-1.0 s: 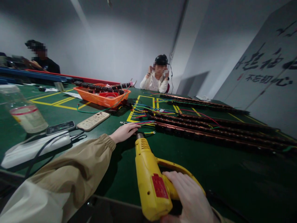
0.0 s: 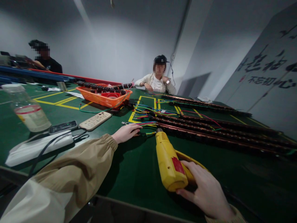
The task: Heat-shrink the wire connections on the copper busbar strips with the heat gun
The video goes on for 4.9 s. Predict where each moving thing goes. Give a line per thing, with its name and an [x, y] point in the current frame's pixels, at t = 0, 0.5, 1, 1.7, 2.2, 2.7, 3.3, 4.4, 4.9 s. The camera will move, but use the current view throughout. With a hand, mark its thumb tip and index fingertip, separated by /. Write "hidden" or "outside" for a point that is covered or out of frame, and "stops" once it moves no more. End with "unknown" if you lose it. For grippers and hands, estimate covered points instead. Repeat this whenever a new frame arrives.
yellow heat gun: [169, 162] [163, 168] [152, 179] [158, 172] [166, 161] [160, 170] [154, 180] [157, 175] [157, 174]
right hand: [175, 188]/[181, 162] [167, 200]/[175, 167] outside/[164, 174] [168, 209]/[174, 172] [171, 187]/[180, 165] [165, 205]/[175, 176] outside/[171, 179] [165, 215]/[172, 175] [167, 217]/[172, 175]

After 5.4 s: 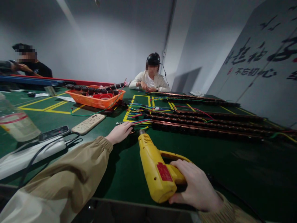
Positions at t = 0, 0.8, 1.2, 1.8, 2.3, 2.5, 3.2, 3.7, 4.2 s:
yellow heat gun: [155, 168] [159, 160] [151, 171] [156, 166] [161, 157] [160, 159] [150, 175] [159, 158] [161, 156]
left hand: [132, 128]/[136, 126] [136, 136]/[136, 128] [135, 135]/[136, 128] [134, 134]/[135, 127] [134, 133]/[134, 126] [134, 132]/[134, 127] [133, 132]/[136, 125] [134, 133]/[137, 125] [134, 129]/[137, 126]
right hand: [166, 202]/[170, 167] [165, 188]/[173, 163] [161, 208]/[168, 170] [168, 198]/[172, 166] [168, 182]/[176, 160] [167, 185]/[175, 162] [161, 215]/[166, 173] [167, 186]/[174, 161] [168, 180]/[175, 160]

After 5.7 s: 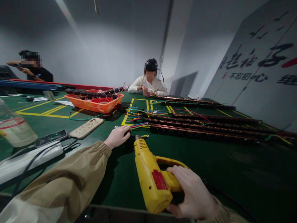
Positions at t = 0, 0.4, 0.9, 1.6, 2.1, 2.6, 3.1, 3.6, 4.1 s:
yellow heat gun: [151, 175] [157, 163] [152, 175] [153, 172] [159, 160] [157, 165] [147, 182] [153, 172] [161, 159]
small black block: [127, 133] [128, 133] [129, 133] [130, 134] [130, 134] [130, 134] [130, 134] [130, 134] [118, 131]
left hand: [130, 133]/[131, 133] [130, 133]/[131, 133] [132, 133]/[134, 132] [133, 133]/[135, 131] [133, 134]/[135, 132] [133, 133]/[135, 132] [133, 133]/[135, 131] [132, 133]/[135, 132] [122, 132]/[121, 132]
right hand: [165, 206]/[167, 172] [168, 187]/[173, 164] [165, 206]/[168, 173] [167, 201]/[168, 170] [169, 183]/[173, 162] [167, 191]/[172, 166] [162, 217]/[164, 177] [168, 201]/[169, 169] [173, 180]/[176, 161]

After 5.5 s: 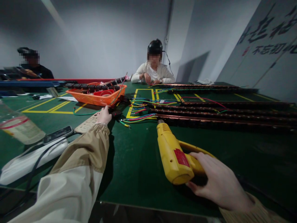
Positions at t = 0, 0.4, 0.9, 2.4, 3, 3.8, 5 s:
yellow heat gun: [173, 154] [172, 154] [172, 154] [172, 153] [162, 169] [172, 158] [160, 170]
small black block: [112, 111] [112, 110] [103, 107] [136, 129] [138, 127] stops
left hand: [113, 111]/[110, 108] [113, 113]/[113, 106] [100, 100]/[102, 102] [136, 133]/[140, 119] [141, 129]/[142, 119] [142, 134]/[141, 124] [142, 130]/[142, 125]
right hand: [187, 178]/[188, 157] [188, 178]/[189, 156] [186, 178]/[189, 156] [185, 178]/[190, 156] [177, 200]/[181, 166] [185, 185]/[188, 157] [173, 206]/[178, 167]

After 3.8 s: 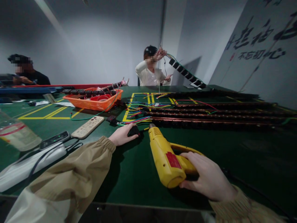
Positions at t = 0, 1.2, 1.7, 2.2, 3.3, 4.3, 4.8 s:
yellow heat gun: [165, 158] [154, 169] [163, 155] [163, 155] [156, 167] [166, 157] [158, 170]
left hand: [137, 136]/[137, 127] [137, 133]/[138, 127] [137, 132]/[136, 125] [136, 130]/[136, 127] [139, 137]/[139, 126] [139, 141]/[140, 125] [137, 140]/[140, 126]
right hand: [177, 182]/[180, 156] [166, 202]/[171, 166] [174, 180]/[180, 156] [173, 181]/[180, 156] [168, 199]/[173, 164] [177, 182]/[181, 157] [171, 202]/[174, 166]

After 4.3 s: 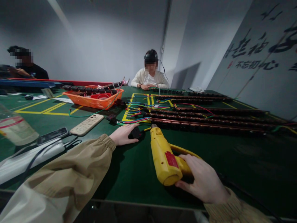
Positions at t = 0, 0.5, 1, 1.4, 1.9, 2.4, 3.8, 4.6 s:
yellow heat gun: [164, 157] [156, 169] [157, 172] [160, 167] [167, 156] [165, 158] [167, 158] [160, 171]
right hand: [174, 181]/[179, 158] [168, 200]/[171, 166] [178, 199]/[172, 167] [179, 191]/[176, 164] [182, 173]/[183, 157] [180, 176]/[181, 158] [184, 177]/[183, 159] [182, 197]/[176, 169]

